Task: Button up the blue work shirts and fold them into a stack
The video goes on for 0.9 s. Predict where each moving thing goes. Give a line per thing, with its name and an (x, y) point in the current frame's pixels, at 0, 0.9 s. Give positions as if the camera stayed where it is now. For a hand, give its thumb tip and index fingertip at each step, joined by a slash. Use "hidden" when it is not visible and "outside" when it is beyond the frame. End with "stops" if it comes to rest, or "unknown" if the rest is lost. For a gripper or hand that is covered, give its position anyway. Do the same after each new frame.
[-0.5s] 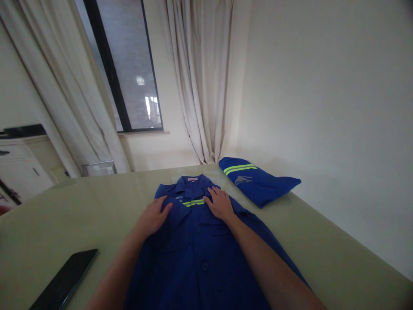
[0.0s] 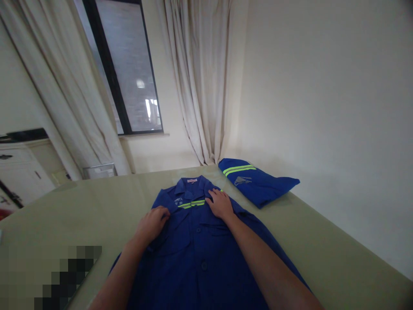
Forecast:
left hand: (165, 217)/(169, 216) (177, 216)/(171, 204)
right hand: (207, 197)/(209, 191) (217, 187)/(217, 182)

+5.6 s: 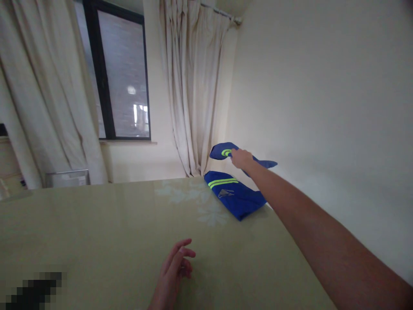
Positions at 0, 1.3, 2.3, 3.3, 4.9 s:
blue work shirt with reflective stripes and white logo: (242, 158) (240, 193) (215, 215) (199, 240) (285, 175)
folded blue work shirt with reflective stripes: (234, 195) (234, 195) (209, 251) outside (237, 192)
left hand: (184, 246)/(189, 240) (191, 254)/(188, 267) (204, 276)/(206, 247) (194, 309)/(202, 296) (220, 222)/(222, 211)
right hand: (228, 166)/(230, 160) (231, 212)/(232, 206) (224, 222)/(228, 215) (194, 278)/(186, 271) (288, 135)/(283, 131)

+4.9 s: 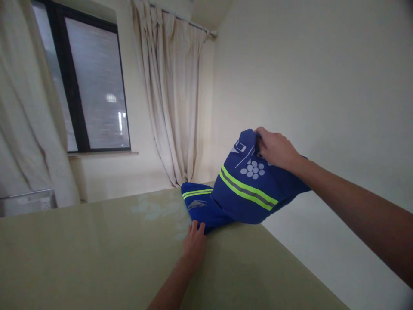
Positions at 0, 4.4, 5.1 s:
blue work shirt with reflective stripes and white logo: (258, 181) (147, 290) (151, 259)
left hand: (200, 237)/(203, 223) outside (135, 274)/(142, 263)
right hand: (257, 140)/(254, 136) (214, 290)/(203, 279) (167, 235)/(171, 222)

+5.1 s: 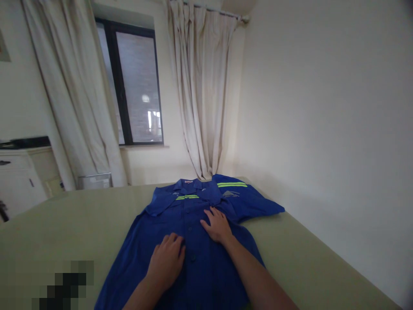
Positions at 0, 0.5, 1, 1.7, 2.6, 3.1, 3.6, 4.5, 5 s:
left hand: (181, 246)/(183, 239) (180, 253)/(187, 243) (193, 266)/(191, 274) (197, 264)/(193, 270) (198, 274)/(198, 261) (200, 272)/(200, 264) (201, 278)/(206, 275) (193, 261)/(184, 265) (193, 253)/(188, 261)
right hand: (202, 220)/(204, 210) (190, 306)/(190, 288) (196, 271)/(197, 274) (193, 277)/(198, 280) (200, 270)/(201, 272) (201, 268)/(205, 266) (205, 277)/(206, 276) (193, 267)/(192, 265) (190, 261)/(190, 264)

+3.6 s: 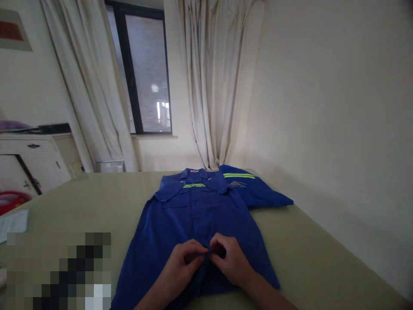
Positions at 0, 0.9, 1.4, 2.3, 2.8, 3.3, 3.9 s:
left hand: (206, 256)/(210, 254) (199, 241)/(190, 244) (198, 234)/(194, 241) (197, 231)/(197, 231) (198, 236)/(197, 242) (192, 241)/(197, 245) outside/(211, 255)
right hand: (209, 256)/(211, 255) (198, 246)/(198, 245) (196, 241)/(196, 244) (199, 237)/(193, 238) (198, 237)/(199, 240) (198, 237)/(197, 233) (195, 219)/(196, 222)

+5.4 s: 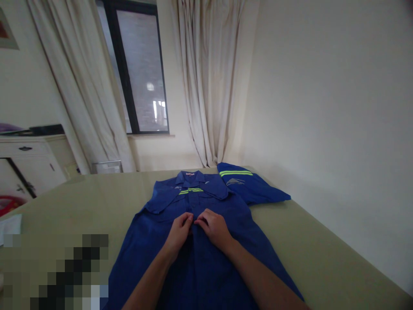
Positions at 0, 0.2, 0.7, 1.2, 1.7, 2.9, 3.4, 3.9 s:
left hand: (197, 216)/(196, 220) (197, 220)/(196, 216) (197, 220)/(199, 216) (195, 242)/(198, 225) (188, 211)/(191, 221) (192, 207)/(194, 209) (190, 211)/(196, 206) (190, 213)/(196, 207)
right hand: (196, 219)/(198, 222) (197, 222)/(194, 223) (199, 222)/(199, 223) (201, 215)/(199, 212) (194, 212)/(194, 214) (194, 210)/(194, 212) stops

